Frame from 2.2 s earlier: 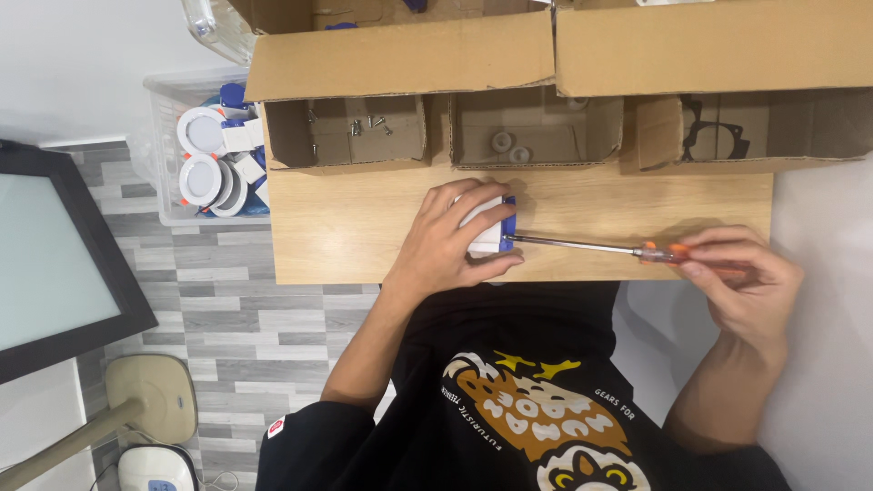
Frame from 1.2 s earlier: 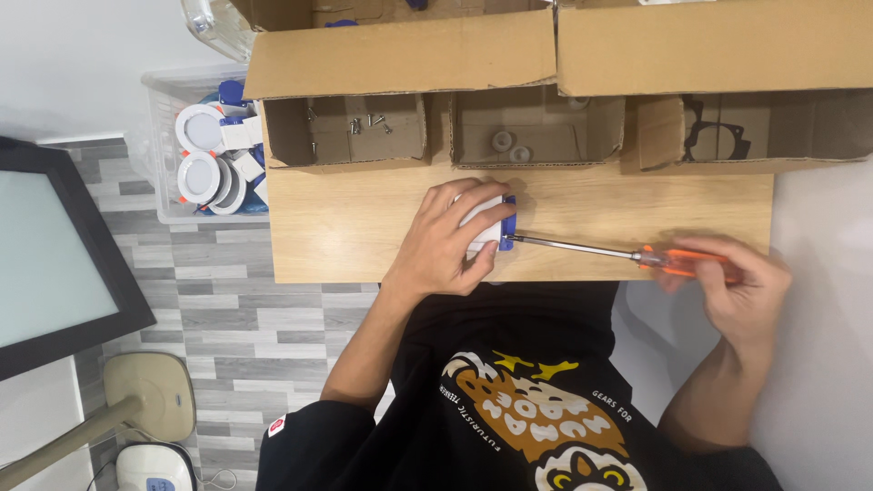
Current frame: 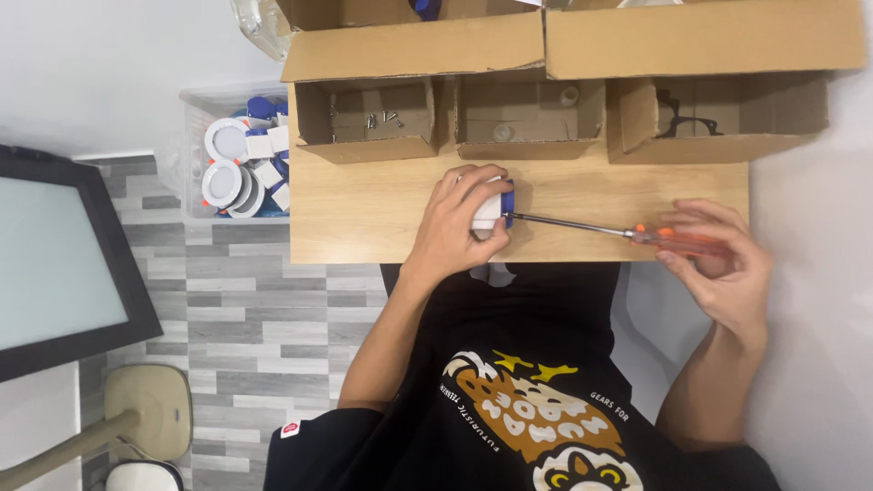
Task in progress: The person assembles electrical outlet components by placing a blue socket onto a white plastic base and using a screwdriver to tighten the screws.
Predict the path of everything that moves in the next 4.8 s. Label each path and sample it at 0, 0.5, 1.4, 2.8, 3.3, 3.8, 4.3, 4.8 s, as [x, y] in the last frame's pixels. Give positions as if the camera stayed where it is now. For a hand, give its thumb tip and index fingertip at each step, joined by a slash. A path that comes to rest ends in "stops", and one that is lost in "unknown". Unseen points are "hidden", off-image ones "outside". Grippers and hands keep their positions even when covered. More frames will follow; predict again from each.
orange-handled screwdriver: [629, 235] [629, 236] [643, 227] [649, 226] [645, 223] [640, 224] [631, 233] [629, 227]
white plastic base: [486, 213] [486, 210] [476, 192] [482, 199] stops
small metal screw: [505, 214] [507, 215] [468, 182] hidden hidden hidden hidden hidden
left hand: [502, 218]/[509, 190] [504, 219]/[509, 190] [471, 191]/[467, 183] [512, 223]/[500, 172] [510, 214]/[500, 184] [518, 215]/[505, 193] [515, 217]/[511, 198] [515, 217]/[516, 198]
right hand: [660, 252]/[679, 231] [664, 252]/[675, 239] [686, 247]/[704, 235] [724, 222]/[725, 213] [725, 217]/[722, 212] [717, 217]/[714, 210] [684, 226]/[686, 218] [706, 230]/[683, 212]

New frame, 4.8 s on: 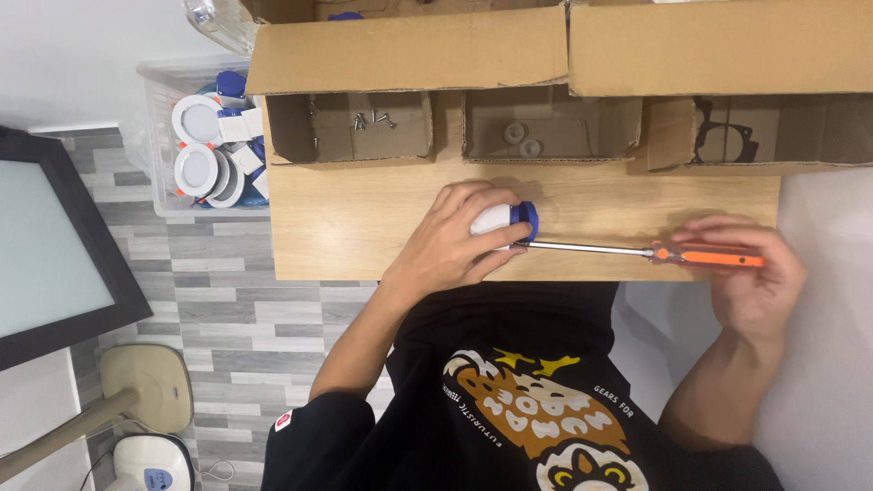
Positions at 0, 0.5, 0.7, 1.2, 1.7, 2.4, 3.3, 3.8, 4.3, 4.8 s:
orange-handled screwdriver: [648, 252] [651, 254] [654, 250] [647, 251] [647, 253] [647, 252] [651, 253] [652, 256] [649, 251] [666, 251]
right hand: [737, 269]/[709, 238] [700, 266]/[721, 252] [694, 267]/[725, 252] [703, 256]/[713, 242] [706, 237]/[702, 232] [714, 229]/[714, 223] [707, 249]/[721, 238] [712, 243]/[717, 230] [720, 230]/[713, 220] [737, 261]/[747, 244]

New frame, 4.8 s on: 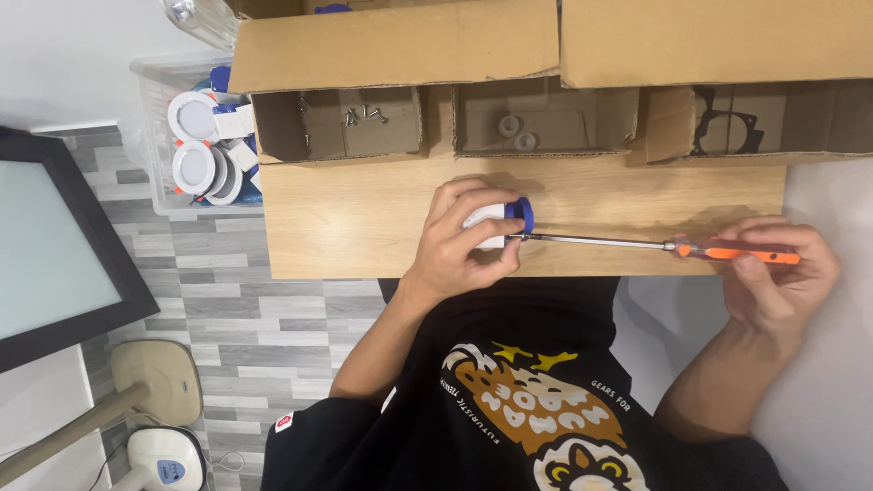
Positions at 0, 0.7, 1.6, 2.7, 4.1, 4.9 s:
orange-handled screwdriver: [667, 245] [684, 244] [676, 248] [658, 240] [647, 250] [656, 249]
small metal screw: [517, 236] [413, 168] hidden hidden hidden hidden
left hand: [519, 232]/[518, 225] [414, 171]/[404, 173] [530, 252]/[503, 205] [523, 245]/[522, 219] [510, 235]/[525, 225] [513, 236]/[528, 224]
right hand: [741, 256]/[751, 238] [766, 262]/[773, 246] [765, 247]/[763, 241] [735, 239]/[735, 231] [703, 252]/[713, 236] [709, 260]/[723, 250]

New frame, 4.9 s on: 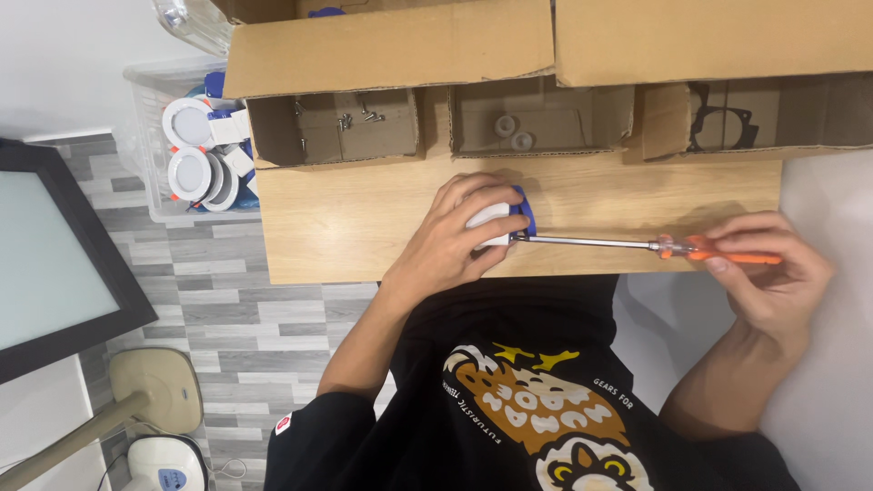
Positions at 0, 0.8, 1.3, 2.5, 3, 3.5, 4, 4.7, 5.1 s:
orange-handled screwdriver: [655, 245] [656, 244] [653, 245] [651, 249] [652, 245] [654, 249] [658, 244] [665, 251] [672, 252]
blue socket: [522, 211] [522, 212] [522, 212] [522, 212] [522, 213] [523, 213] [524, 213] [528, 217] [535, 232]
left hand: [511, 235]/[526, 223] [519, 238]/[523, 224] [520, 239]/[520, 225] [508, 239]/[518, 232] [507, 239]/[518, 232] [510, 238]/[519, 231] [513, 237]/[518, 233] [530, 235]/[522, 232] [521, 243]/[516, 238]
right hand: [707, 256]/[721, 245] [698, 264]/[732, 245] [704, 242]/[716, 228] [731, 236]/[709, 231] [692, 266]/[723, 245] [712, 255]/[721, 240] [706, 265]/[735, 260] [731, 252]/[736, 254] [735, 253]/[731, 250]

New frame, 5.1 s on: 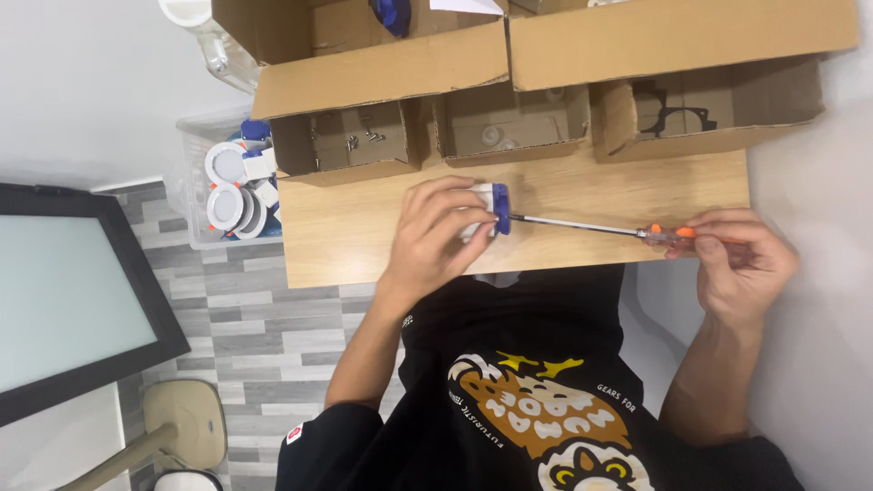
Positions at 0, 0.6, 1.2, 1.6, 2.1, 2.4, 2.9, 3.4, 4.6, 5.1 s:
orange-handled screwdriver: [641, 233] [645, 221] [615, 221] [598, 214] [580, 221] [618, 222] [618, 222] [618, 222] [639, 182] [633, 154]
white plastic base: [476, 210] [476, 227] [487, 223] [478, 237] [477, 251] [481, 247] [487, 240] [493, 233] stops
blue socket: [501, 209] [507, 224] [507, 218] [501, 232] [496, 240] [500, 263] [613, 211] [294, 145] outside [174, 140]
black gasket: hidden hidden hidden hidden hidden hidden [655, 188] [732, 112] hidden hidden
left hand: [496, 226]/[489, 219] [428, 189]/[411, 191] [531, 248]/[514, 194] [527, 271]/[511, 195] [521, 271]/[516, 218] [527, 316]/[519, 247] [634, 285]/[629, 197] [384, 333]/[139, 143] outside [77, 155]/[229, 96]
right hand: [701, 231]/[700, 230] [695, 226]/[698, 223] [643, 230]/[654, 218] [617, 228]/[633, 212] [584, 233]/[604, 214] [542, 241]/[537, 221] [675, 167]/[676, 172] [791, 109]/[783, 106] [654, 178]/[653, 170] [672, 104]/[622, 103]

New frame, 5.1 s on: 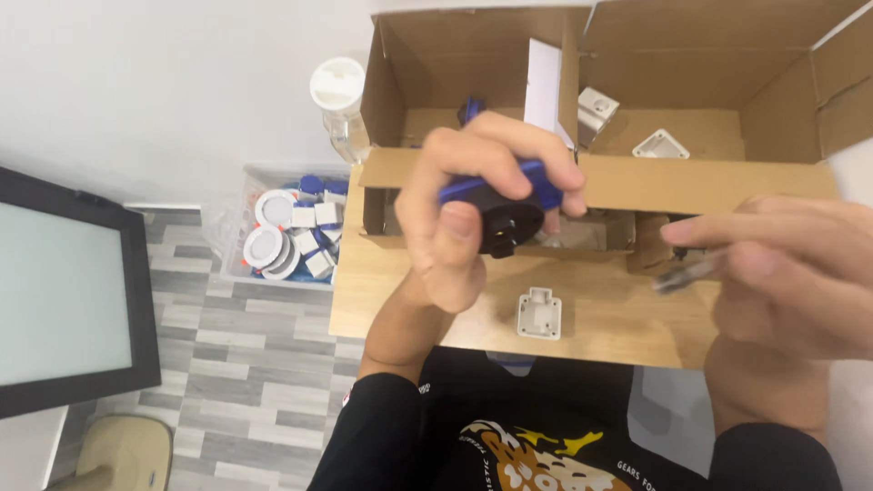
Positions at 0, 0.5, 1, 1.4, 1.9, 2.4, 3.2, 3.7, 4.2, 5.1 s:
orange-handled screwdriver: [709, 266] [639, 207] [631, 191] [604, 188] [626, 189] [665, 201] [664, 194] [594, 194] [625, 188] [671, 187]
blue socket: [502, 207] [522, 183] [527, 173] [495, 162] [509, 156] [511, 166] [523, 163] [497, 162] [497, 159] [511, 155]
left hand: [460, 206]/[516, 188] [507, 159]/[545, 166] [526, 130]/[551, 159] [527, 123]/[550, 155] [502, 114]/[525, 139] [508, 125]/[531, 153] [524, 121]/[549, 148] [520, 123]/[541, 148] [520, 119]/[540, 147] [496, 107]/[532, 134]
right hand: [720, 238]/[684, 230] [679, 209]/[654, 208] [720, 177]/[645, 201] [727, 203]/[623, 189] [726, 178]/[639, 189] [691, 178]/[628, 203] [661, 179]/[621, 194] [679, 186]/[605, 192] [677, 167]/[607, 183] [672, 157]/[611, 185]

